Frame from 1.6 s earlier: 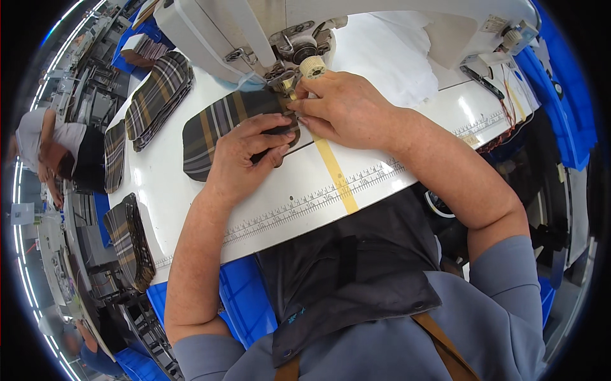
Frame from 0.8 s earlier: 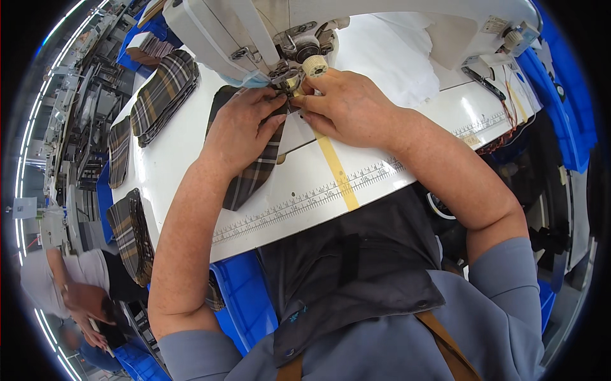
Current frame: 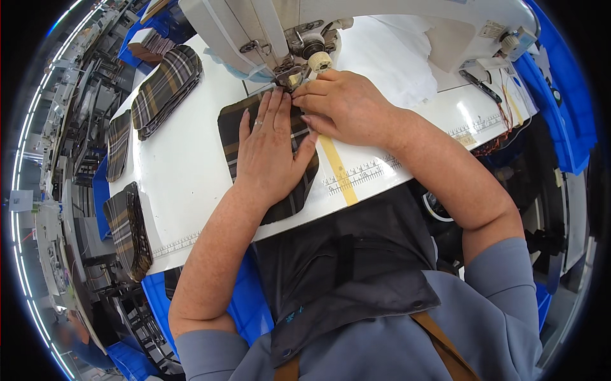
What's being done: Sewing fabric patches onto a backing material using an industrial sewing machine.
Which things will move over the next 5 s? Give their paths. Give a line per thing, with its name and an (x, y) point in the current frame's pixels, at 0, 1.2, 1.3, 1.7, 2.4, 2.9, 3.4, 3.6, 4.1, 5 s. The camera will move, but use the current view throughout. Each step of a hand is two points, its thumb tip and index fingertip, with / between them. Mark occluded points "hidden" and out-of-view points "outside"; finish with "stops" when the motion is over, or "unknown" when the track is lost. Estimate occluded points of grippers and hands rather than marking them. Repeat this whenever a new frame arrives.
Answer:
dark plaid fabric patch: (267, 157) (242, 90) (238, 88) (231, 114) (248, 132) (236, 110) (226, 105) (229, 104) (246, 182) (169, 111)
left hand: (311, 137)/(284, 97) (282, 118)/(287, 107) (282, 113)/(286, 102) (280, 113)/(284, 99) (295, 149)/(296, 123) (281, 116)/(288, 102) (287, 105)/(264, 79) (296, 118)/(260, 77) (285, 241)/(283, 194) (135, 162)/(140, 134)
right hand: (311, 119)/(303, 103) (308, 124)/(305, 104) (308, 124)/(306, 104) (310, 121)/(308, 102) (315, 118)/(305, 105) (314, 117)/(305, 104) (313, 118)/(308, 105) (316, 120)/(309, 104) (303, 165)/(281, 128) (372, 93)/(377, 74)

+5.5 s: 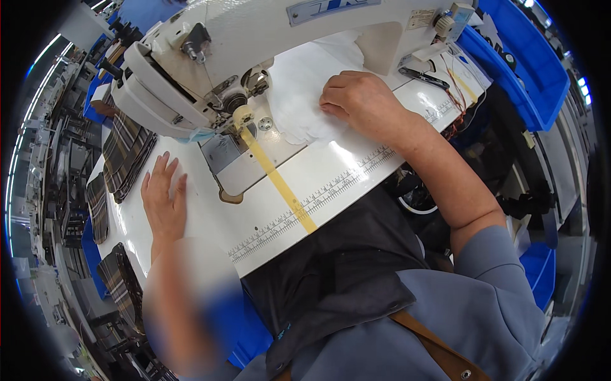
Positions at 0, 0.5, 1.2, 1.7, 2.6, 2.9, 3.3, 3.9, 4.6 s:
dark plaid fabric patch: (116, 284) (116, 284) (116, 284) (116, 284) (116, 284) (116, 284) (116, 284) (123, 291) (127, 276)
white backing piece: (307, 93) (311, 95) (328, 185) (244, 258) (229, 254) (231, 253) (232, 256) (231, 261) (223, 261)
left hand: (184, 177)/(172, 159) (301, 200)/(299, 174) (321, 174)/(276, 133) (251, 241)/(188, 205) (127, 288)/(120, 288) (134, 288)/(125, 288) (133, 292)/(126, 290) (133, 288)/(121, 285) (172, 275)/(168, 264)
right hand: (326, 112)/(324, 99) (327, 117)/(326, 111) (351, 160)/(354, 129) (291, 89)/(285, 77) (257, 191)/(249, 187) (258, 194)/(252, 187) (259, 197)/(251, 189) (259, 201)/(252, 193) (238, 210)/(243, 197)

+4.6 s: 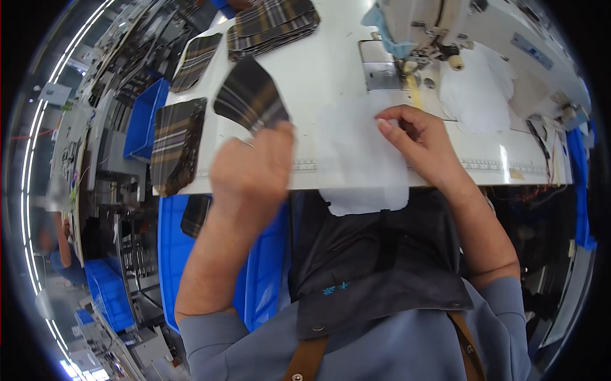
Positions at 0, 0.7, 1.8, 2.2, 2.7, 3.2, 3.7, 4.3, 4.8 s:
dark plaid fabric patch: (252, 99) (384, 172) (387, 167) (390, 163) (375, 151) (373, 127) (376, 123) (401, 118) (407, 121)
white backing piece: (363, 155) hidden hidden hidden (405, 188) hidden hidden (397, 175) (398, 180)
left hand: (272, 144)/(278, 130) (361, 123)/(353, 117) (357, 115)/(356, 110) (358, 110)/(355, 110) (372, 91)/(368, 90) (379, 75)/(372, 64) (373, 78)/(367, 60) (393, 161)/(397, 152) (393, 171)/(403, 165)
right hand: (379, 128)/(380, 124) (376, 148)/(382, 141) (379, 136)/(387, 142) (378, 134)/(389, 139) (402, 127)/(389, 114) (407, 110)/(401, 104) (408, 109)/(402, 103) (413, 193)/(415, 175) (413, 192)/(413, 177)

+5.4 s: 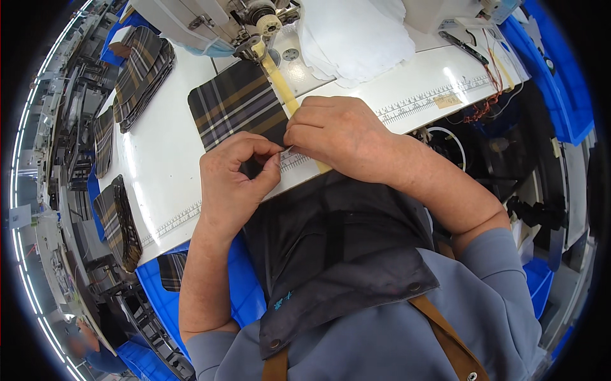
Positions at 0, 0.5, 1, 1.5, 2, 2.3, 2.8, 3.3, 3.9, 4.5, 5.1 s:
dark plaid fabric patch: (246, 124) (243, 121) (227, 99) (208, 71) (210, 111) (211, 110) (204, 93) (227, 125) (247, 136) (243, 123) (224, 93)
left hand: (274, 160)/(274, 151) (279, 143)/(285, 115) (269, 125)/(272, 111) (253, 87)/(255, 76) (261, 94)/(255, 76) (264, 108)/(257, 80) (251, 96)/(258, 83) (249, 90)/(254, 71) (277, 98)/(254, 69) (288, 153)/(258, 99) (260, 117)/(264, 103)
right hand: (304, 155)/(300, 142) (314, 164)/(313, 153) (295, 118)/(292, 108) (280, 90)/(281, 80) (283, 89)/(281, 77) (281, 98)/(271, 82) (282, 93)/(271, 79) (280, 91)/(274, 75) (282, 88)/(274, 76) (278, 102)/(270, 76) (281, 99)/(271, 76)

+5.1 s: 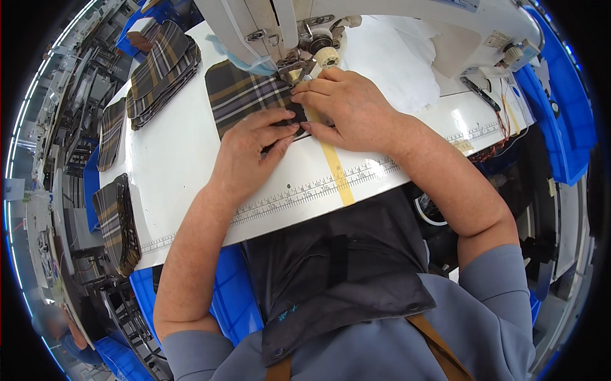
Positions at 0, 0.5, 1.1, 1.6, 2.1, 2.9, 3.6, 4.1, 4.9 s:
dark plaid fabric patch: (253, 110) (233, 80) (227, 118) (240, 131) (237, 120) (222, 108) (212, 210) (150, 60) (162, 62)
left hand: (286, 140)/(292, 127) (276, 104)/(280, 93) (284, 117)/(282, 97) (297, 125)/(282, 93) (287, 136)/(293, 122) (284, 101)/(272, 76) (226, 240)/(244, 206) (149, 64)/(159, 45) (174, 67)/(172, 53)

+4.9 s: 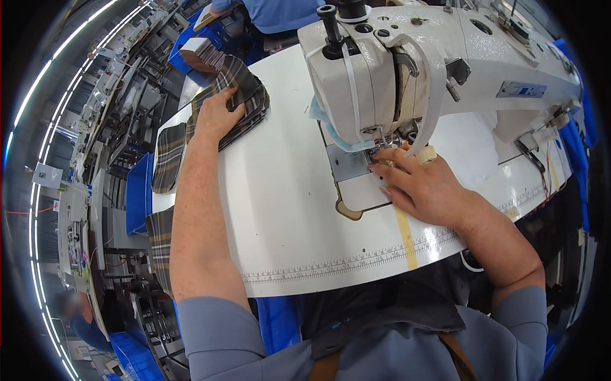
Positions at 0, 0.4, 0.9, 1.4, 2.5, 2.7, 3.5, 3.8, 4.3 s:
dark plaid fabric patch: (227, 95) (221, 95) (221, 111) stops
white backing piece: (466, 148) (466, 148) (466, 148) (466, 148) (468, 197) (462, 216) (336, 256) stops
left hand: (238, 102)/(236, 86) (220, 108)/(225, 95) (241, 140)/(229, 115) (341, 258)/(329, 214) (451, 163)/(436, 144) (447, 208)/(442, 161) (178, 241)/(166, 235) (180, 240)/(170, 233) (176, 234)/(168, 228)
right hand: (390, 193)/(380, 171) (388, 192)/(377, 171) (382, 188)/(374, 173) (462, 169)/(468, 162) (467, 232)/(469, 226) (482, 215)/(489, 199) (361, 219)/(352, 206) stops

